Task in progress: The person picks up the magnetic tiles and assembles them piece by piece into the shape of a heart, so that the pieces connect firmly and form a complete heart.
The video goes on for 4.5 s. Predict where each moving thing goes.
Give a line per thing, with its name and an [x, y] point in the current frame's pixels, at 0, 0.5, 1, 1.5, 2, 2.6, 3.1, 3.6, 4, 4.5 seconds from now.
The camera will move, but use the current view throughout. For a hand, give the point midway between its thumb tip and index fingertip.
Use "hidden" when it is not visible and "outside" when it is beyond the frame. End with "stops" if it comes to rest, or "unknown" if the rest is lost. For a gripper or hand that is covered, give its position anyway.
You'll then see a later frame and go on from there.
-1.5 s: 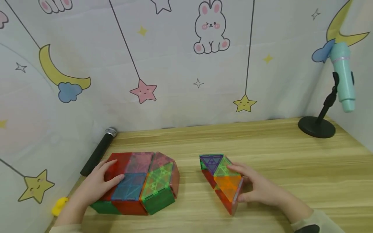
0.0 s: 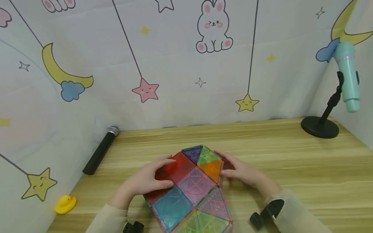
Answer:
large magnetic tile block of squares and triangles: [188, 197] [186, 196] [188, 196] [199, 187] [200, 185] [210, 181] [212, 177] [214, 178] [213, 179] [220, 180]
small purple, green and orange magnetic tile block: [205, 160] [204, 160] [205, 159] [201, 144] [200, 143] [193, 143] [187, 144] [187, 147] [188, 147] [188, 152]
left hand: [173, 170] [166, 168] [167, 166] [171, 164] [171, 154] [168, 153] [172, 155] [173, 157] [173, 157] [175, 163]
right hand: [213, 160] [221, 189] [215, 202] [235, 167] [231, 188] [245, 166] [248, 156] [248, 163] [246, 164] [249, 159]

